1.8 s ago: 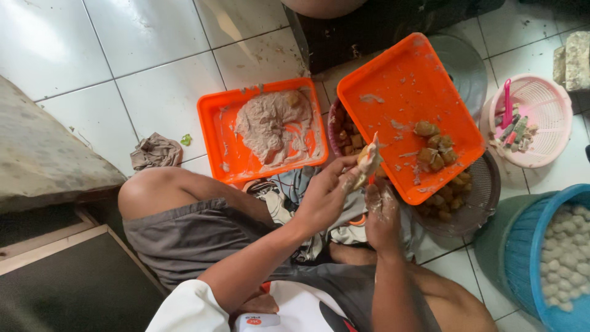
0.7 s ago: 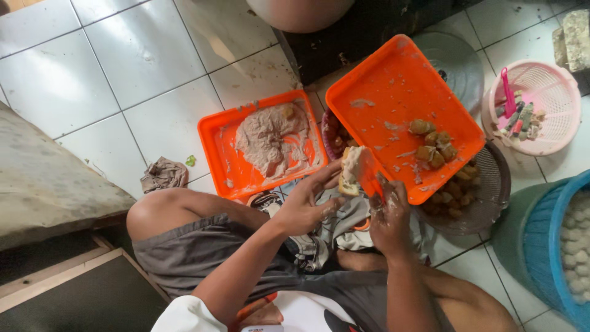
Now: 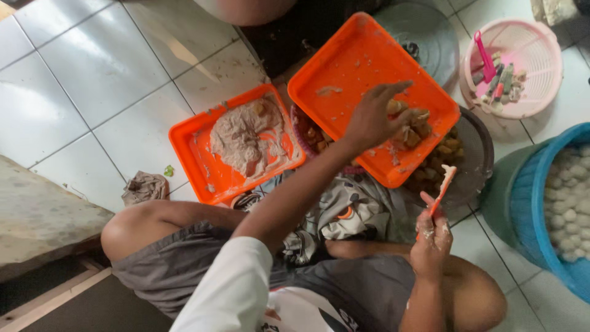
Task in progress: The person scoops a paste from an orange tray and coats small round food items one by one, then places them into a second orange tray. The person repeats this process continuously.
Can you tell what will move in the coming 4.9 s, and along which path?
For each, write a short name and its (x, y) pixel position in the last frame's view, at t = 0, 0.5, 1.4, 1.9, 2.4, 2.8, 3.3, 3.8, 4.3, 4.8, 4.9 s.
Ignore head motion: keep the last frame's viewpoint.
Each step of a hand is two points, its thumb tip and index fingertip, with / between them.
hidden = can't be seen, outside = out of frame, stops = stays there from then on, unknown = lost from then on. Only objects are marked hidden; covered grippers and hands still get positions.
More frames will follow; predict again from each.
orange plastic spatula: (440, 196) (383, 182) (263, 136) (234, 139) (249, 141) (250, 153) (260, 173) (292, 177) (399, 191) (383, 177) (371, 181)
fried tofu piece: hidden hidden (228, 181) (219, 176) (229, 172) (241, 184) (230, 161) (246, 166) (375, 111) hidden hidden
left hand: (404, 120)/(399, 95) (318, 158)/(311, 149) (222, 182)/(230, 177) (214, 174)/(217, 166) (231, 176)/(226, 173) (235, 188)/(245, 178) (227, 175)/(229, 149) (251, 176)/(247, 161) (379, 139)/(366, 109) (316, 159)/(314, 144) (316, 155)/(314, 147)
right hand: (425, 214)/(420, 200) (377, 197)/(362, 187) (269, 147)/(266, 148) (242, 145)/(243, 150) (234, 169)/(240, 165) (247, 182)/(245, 175) (274, 185)/(275, 182) (303, 191)/(309, 178) (397, 203)/(384, 198) (387, 194)/(366, 194) (375, 194)/(354, 198)

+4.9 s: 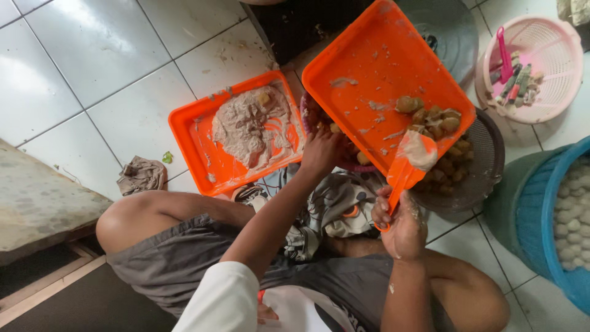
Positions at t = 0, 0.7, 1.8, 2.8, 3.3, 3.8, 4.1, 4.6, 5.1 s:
orange plastic spatula: (404, 176) (359, 157) (333, 170) (466, 196) (409, 178) (292, 145) (276, 147) (274, 141) (280, 132)
fried tofu piece: (334, 129) (337, 177) (326, 157) (453, 117) (438, 102) stops
fried tofu piece: hidden hidden hidden hidden hidden (272, 195) (270, 203) (251, 171) (263, 163)
left hand: (341, 144)/(339, 135) (325, 186)/(319, 174) (298, 180)/(307, 147) (463, 132)/(456, 104) (363, 164)/(354, 143) (264, 189)/(269, 187) (270, 205)/(271, 191) (251, 170)/(248, 168) (254, 162)/(262, 160)
right hand: (408, 191)/(383, 193) (330, 185)/(336, 184) (337, 189)/(335, 180) (457, 212)/(435, 207) (408, 194)/(385, 190) (301, 163)/(303, 158) (284, 158)/(286, 160) (280, 151)/(279, 153) (277, 159)/(278, 163)

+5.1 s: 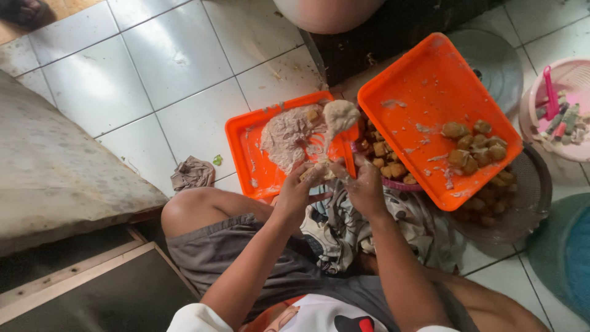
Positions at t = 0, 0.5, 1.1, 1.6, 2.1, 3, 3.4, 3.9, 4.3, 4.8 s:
orange plastic spatula: (345, 143) (352, 174) (414, 194) (542, 233) (524, 231) (509, 214) (489, 209) (431, 180) (427, 177) (395, 183)
fried tofu piece: (324, 170) (334, 148) (349, 157) hidden hidden hidden hidden hidden hidden hidden
fried tofu piece: hidden hidden hidden hidden hidden hidden hidden (403, 197) (394, 190) (380, 180)
left hand: (316, 167)/(322, 167) (332, 168)/(327, 143) (359, 170)/(355, 149) (406, 194)/(411, 179) (327, 189)/(324, 181) (391, 169)/(393, 156) (407, 157)/(405, 143) (397, 199)/(394, 196) (383, 185)/(386, 188) (369, 186)/(369, 163)
right hand: (340, 167)/(338, 171) (369, 183)/(366, 180) (426, 211)/(428, 205) (537, 247)/(515, 238) (527, 246)/(502, 237) (512, 228)/(485, 224) (482, 223)/(464, 221) (408, 201)/(409, 200) (411, 197)/(403, 197) (398, 199)/(392, 193)

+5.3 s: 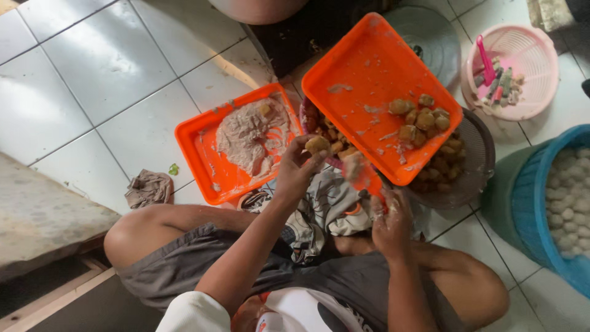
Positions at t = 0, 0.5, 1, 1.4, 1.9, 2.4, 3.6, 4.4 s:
orange plastic spatula: (367, 180) (455, 191) (361, 164) (297, 142) (269, 139) (305, 150) (326, 174) (452, 196)
fried tofu piece: hidden hidden hidden (237, 169) (238, 176) (290, 176) (292, 169) hidden
left hand: (325, 158)/(320, 145) (387, 129)/(378, 125) (340, 162)/(335, 146) (231, 170)/(238, 170) (233, 174)/(241, 177) (288, 173)/(291, 171) (294, 184)/(291, 160) (356, 141)/(346, 148)
right hand: (378, 198)/(380, 191) (451, 206)/(432, 201) (361, 181)/(352, 181) (295, 155)/(298, 145) (271, 145)/(268, 142) (286, 183)/(293, 170) (335, 189)/(340, 179) (456, 211)/(430, 210)

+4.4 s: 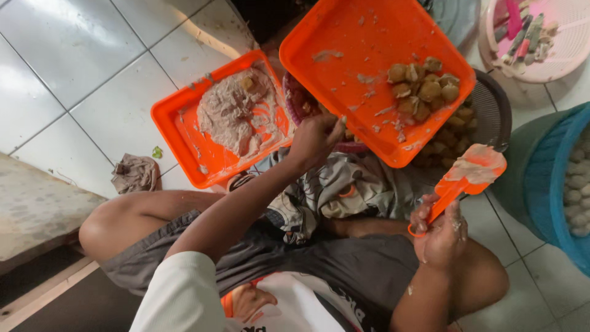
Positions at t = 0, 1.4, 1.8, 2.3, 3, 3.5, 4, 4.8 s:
orange plastic spatula: (455, 186) (354, 157) (344, 151) (312, 173) (332, 171) (335, 177) (450, 191) (383, 172)
fried tofu piece: hidden (315, 188) (306, 174) (289, 157) (284, 148) (306, 166) (426, 106) hidden
left hand: (346, 125)/(336, 132) (308, 185)/(313, 186) (299, 172)/(305, 171) (276, 167)/(289, 154) (275, 169)/(285, 151) (306, 181)/(305, 154) (432, 110)/(420, 85) (325, 131)/(322, 125)
right hand: (459, 204)/(430, 202) (331, 183)/(331, 180) (323, 177)/(323, 178) (319, 189)/(318, 187) (338, 186)/(342, 157) (344, 193)/(349, 167) (432, 206)/(446, 189) (360, 191)/(361, 181)

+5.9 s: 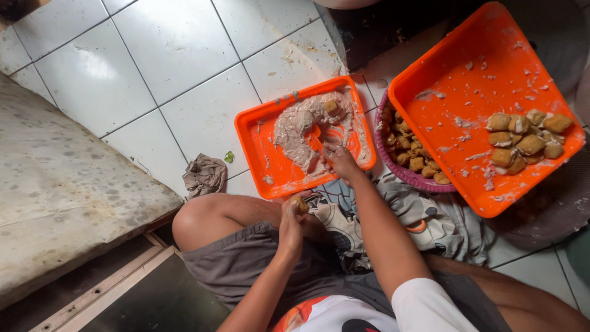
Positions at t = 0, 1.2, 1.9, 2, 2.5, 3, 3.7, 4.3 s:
orange plastic spatula: (316, 141) (369, 196) (397, 202) (404, 212) (546, 259) (525, 242) (447, 191) (461, 189)
fried tofu piece: (299, 205) (333, 168) (340, 166) (344, 155) (509, 137) stops
left hand: (291, 201)/(304, 194) (335, 185)/(339, 170) (356, 190)/(348, 170) (368, 183)/(358, 164) (541, 149)/(529, 113) (420, 171)/(413, 164) (414, 234)/(408, 216) (408, 228)/(409, 207)
right hand: (324, 149)/(319, 149) (382, 213)/(372, 212) (412, 226)/(420, 212) (427, 232)/(426, 220) (553, 279)/(513, 272) (531, 260)/(493, 257) (408, 214)/(417, 209) (428, 218)/(428, 208)

